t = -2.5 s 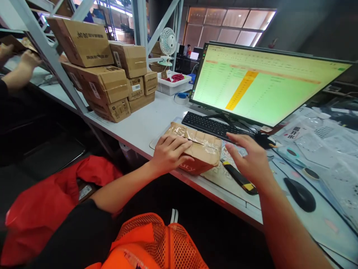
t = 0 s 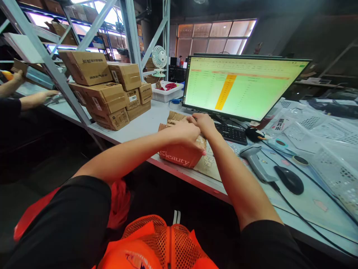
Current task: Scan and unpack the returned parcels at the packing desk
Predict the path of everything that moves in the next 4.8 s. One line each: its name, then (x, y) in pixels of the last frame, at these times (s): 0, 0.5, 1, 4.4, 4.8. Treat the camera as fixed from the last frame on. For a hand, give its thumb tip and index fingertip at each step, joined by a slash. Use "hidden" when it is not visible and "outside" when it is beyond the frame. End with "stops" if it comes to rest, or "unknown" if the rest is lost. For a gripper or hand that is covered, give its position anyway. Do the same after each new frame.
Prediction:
brown cardboard box printed 'beauty': (180, 146) (176, 138) (179, 136) hidden hidden
pink and pale blue product box: (182, 134) (182, 134) (182, 134) hidden (190, 147)
grey handheld barcode scanner: (256, 163) (256, 163) (256, 163) (257, 162) (249, 156)
left hand: (204, 151)/(191, 138) (203, 161)/(191, 149) (203, 158)/(192, 154) unknown
right hand: (189, 117)/(191, 122) (182, 119)/(187, 124) (199, 126)/(200, 117) (263, 174)/(273, 167) (245, 161)/(257, 160)

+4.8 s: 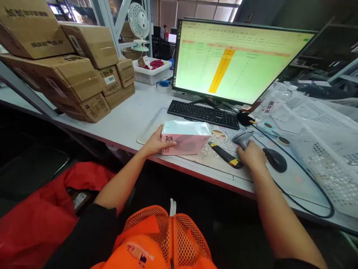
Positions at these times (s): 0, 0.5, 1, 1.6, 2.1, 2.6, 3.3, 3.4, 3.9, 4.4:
pink and pale blue product box: (185, 137) (192, 144) (189, 150) (188, 152) (188, 152) (186, 150) (187, 149) (187, 148) (187, 150) (195, 145)
grey handheld barcode scanner: (244, 142) (268, 135) (227, 148) (224, 156) (219, 154) (217, 150) (216, 147) (217, 147) (209, 148) (250, 144)
left hand: (176, 144)/(172, 127) (178, 150)/(183, 151) (178, 164)/(182, 158) (180, 173)/(185, 167) (181, 171)/(188, 170) (177, 168)/(184, 167) (182, 167)/(186, 159) (183, 168)/(185, 159) (184, 169)/(184, 156) (181, 155)/(175, 138)
right hand: (238, 146)/(248, 144) (259, 150)/(258, 152) (229, 165)/(219, 153) (226, 172)/(218, 161) (222, 169)/(217, 160) unknown

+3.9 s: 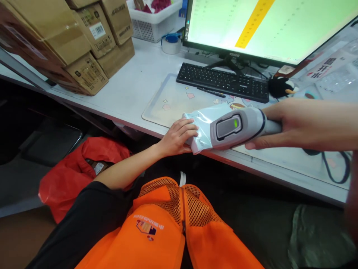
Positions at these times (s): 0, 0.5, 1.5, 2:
pink and pale blue product box: (202, 129) (214, 123) (195, 104) (252, 142)
grey handheld barcode scanner: (241, 128) (287, 122) (303, 121) (303, 121)
left hand: (197, 149)/(198, 135) (194, 134)/(189, 114) (186, 117)/(175, 103) (188, 132)/(184, 105)
right hand: (238, 144)/(254, 135) (276, 126)/(287, 122) (232, 89)/(233, 85) (285, 175)/(298, 146)

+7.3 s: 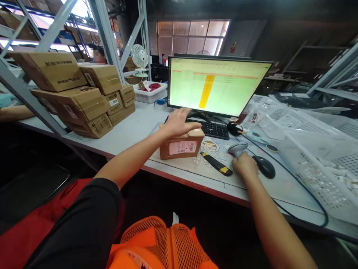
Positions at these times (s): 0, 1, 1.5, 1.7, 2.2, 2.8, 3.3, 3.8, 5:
black and yellow utility knife: (216, 164) (216, 164) (216, 164) (216, 164) (216, 164) (211, 160) (187, 146) (186, 164) (225, 161)
brown cardboard box with pink label: (181, 144) (179, 142) (177, 143) (177, 143) (177, 143) (160, 128) (163, 141) (161, 141) (175, 152)
left hand: (198, 126)/(191, 110) (167, 153)/(159, 133) (166, 153)/(158, 133) (166, 153)/(158, 133) (166, 153)/(158, 133) (158, 142)/(144, 121) (162, 153)/(170, 132) (158, 153)/(161, 132) (159, 160)/(160, 142)
right hand: (235, 157)/(242, 156) (234, 157)/(243, 155) (212, 138)/(215, 131) (212, 139)/(214, 135) (210, 136)/(212, 129) (211, 161)/(207, 154) (188, 145)/(184, 136) (187, 167)/(183, 154) (208, 144)/(209, 149)

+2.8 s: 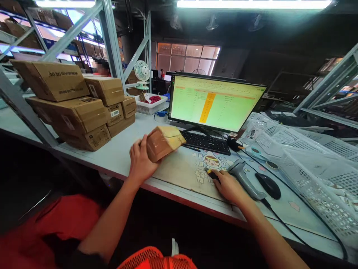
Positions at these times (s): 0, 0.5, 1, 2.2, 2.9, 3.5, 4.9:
black and yellow utility knife: (215, 177) (193, 163) (192, 182) (236, 183) (225, 163) (219, 175) (220, 182)
brown cardboard box with pink label: (164, 142) (167, 156) (165, 157) (178, 168) (177, 168) (183, 166) (183, 167)
left hand: (161, 157)/(148, 134) (166, 170)/(175, 147) (161, 170)/(166, 147) (163, 178)/(163, 156) (162, 179)/(162, 154) (188, 176)/(187, 160) (183, 185)/(179, 183)
right hand: (215, 178)/(210, 171) (196, 163)/(189, 151) (194, 187)/(188, 172) (217, 164)/(216, 167) (204, 161)/(199, 165) (218, 174)/(218, 170) (182, 145)/(194, 151)

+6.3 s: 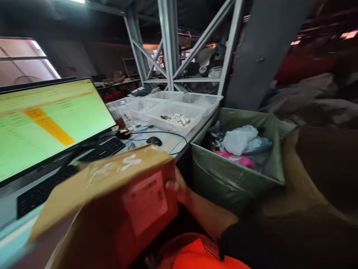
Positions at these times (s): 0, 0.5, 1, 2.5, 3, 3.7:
grey handheld barcode scanner: (134, 146) (134, 146) (142, 152) (129, 148) (135, 149) (135, 149)
brown cardboard box with pink label: (112, 209) (340, 79) hidden hidden hidden hidden
white and pale blue product box: hidden hidden (38, 223) (55, 217) (58, 216) (61, 213)
right hand: (167, 189)/(156, 154) (303, 107)/(342, 94) (159, 150)/(155, 143) (125, 148)/(129, 140) (107, 163)/(103, 157) (99, 167)/(99, 158)

